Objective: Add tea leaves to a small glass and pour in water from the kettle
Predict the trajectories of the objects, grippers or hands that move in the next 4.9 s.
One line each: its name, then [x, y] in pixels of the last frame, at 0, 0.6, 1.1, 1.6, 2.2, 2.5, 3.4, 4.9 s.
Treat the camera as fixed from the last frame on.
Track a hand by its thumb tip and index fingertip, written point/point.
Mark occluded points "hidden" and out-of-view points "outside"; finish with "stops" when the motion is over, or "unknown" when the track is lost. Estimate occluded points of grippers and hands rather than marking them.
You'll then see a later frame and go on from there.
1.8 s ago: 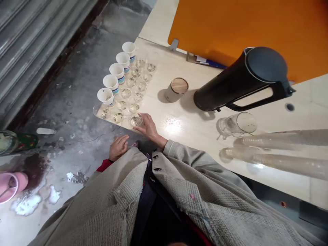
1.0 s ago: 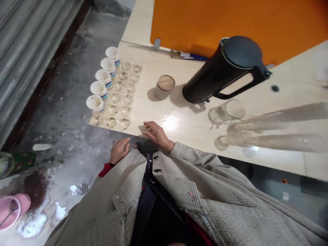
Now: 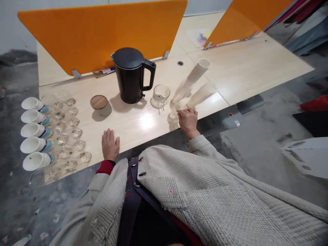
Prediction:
small clear cup: [180, 113] [178, 115] [122, 133] [114, 132] [109, 128] stops
round tea canister: [102, 108] [102, 108] [102, 108] [102, 108] [102, 108] [102, 108] [117, 111] [117, 142]
round wooden lid: [99, 102] [99, 102] [99, 102] [99, 102] [99, 102] [99, 102] [116, 105] [117, 137]
left hand: [118, 137]/[114, 130] [118, 138]/[115, 131] [110, 139]/[107, 131] [112, 140]/[109, 132] [113, 140]/[110, 132] [113, 141]/[110, 132] [113, 140]/[111, 132] [123, 145]/[111, 133]
right hand: [178, 114]/[175, 113] [184, 111]/[182, 111] [129, 126]/[128, 129] [118, 134]/[118, 134] [119, 126]/[117, 120] [106, 108]/[109, 97] [115, 113]/[115, 98] [118, 146]/[114, 128]

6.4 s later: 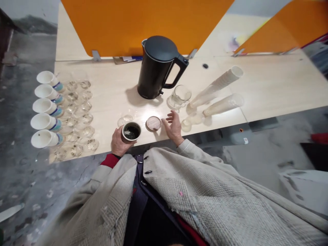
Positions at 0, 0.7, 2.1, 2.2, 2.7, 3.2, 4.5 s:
long gold spoon: hidden [183, 98] [139, 126] [139, 126] [144, 111] [135, 115] [180, 98]
right hand: [162, 118]/[169, 110] [191, 95]/[188, 97] [146, 121]/[144, 125] [149, 120]/[148, 123] [160, 112]/[155, 112] [144, 119]/[138, 119] [187, 96]/[185, 97]

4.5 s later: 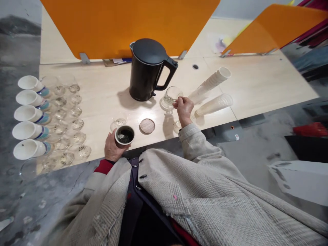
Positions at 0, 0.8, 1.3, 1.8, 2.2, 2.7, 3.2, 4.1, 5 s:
round tea canister: [124, 137] [127, 138] [127, 139] [127, 143] [126, 141] [132, 102] [118, 99] stops
round wooden lid: [147, 126] [146, 127] [133, 136] [126, 140] [128, 139] [131, 97] [117, 93] [117, 90] [117, 90]
left hand: [130, 144]/[116, 129] [132, 146]/[120, 130] [133, 146]/[123, 131] [131, 145]/[123, 131] [130, 147]/[123, 132] [128, 145]/[127, 135] [127, 144]/[126, 136] [123, 133]/[116, 121] [125, 133]/[116, 121]
right hand: [179, 97]/[177, 98] [143, 133]/[145, 121] [133, 144]/[130, 126] [126, 148]/[122, 132] [127, 150]/[123, 131] [129, 107]/[127, 87] [117, 101]/[112, 87] [135, 125]/[127, 118] [168, 69]/[167, 68]

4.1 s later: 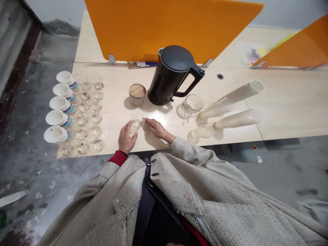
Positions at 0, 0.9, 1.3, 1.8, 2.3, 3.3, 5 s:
black electric kettle: [169, 76] [170, 76] [169, 79] [177, 99] [174, 110] [166, 138] [178, 125]
left hand: [136, 133]/[131, 121] [138, 133]/[131, 120] [138, 133]/[131, 121] [137, 133]/[131, 121] [137, 134]/[131, 122] [159, 153]/[160, 135] [147, 143]/[147, 135]
right hand: [149, 127]/[141, 119] [193, 76]/[191, 74] [185, 79]/[184, 88] [194, 102]/[196, 113] unknown

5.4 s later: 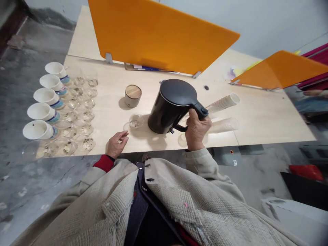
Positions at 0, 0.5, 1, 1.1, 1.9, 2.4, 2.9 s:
black electric kettle: [171, 107] [168, 86] [168, 82] [168, 82] [170, 80] stops
left hand: [127, 137]/[128, 132] [128, 138]/[128, 133] [128, 138]/[129, 132] [128, 138]/[129, 132] [128, 138]/[129, 132] [128, 134]/[124, 121] [128, 136]/[127, 123]
right hand: [191, 107]/[190, 115] [187, 81]/[184, 88] [183, 85]/[186, 87] [182, 88]/[187, 87] [187, 84]/[189, 80] [142, 127]/[148, 114] [136, 133]/[136, 121]

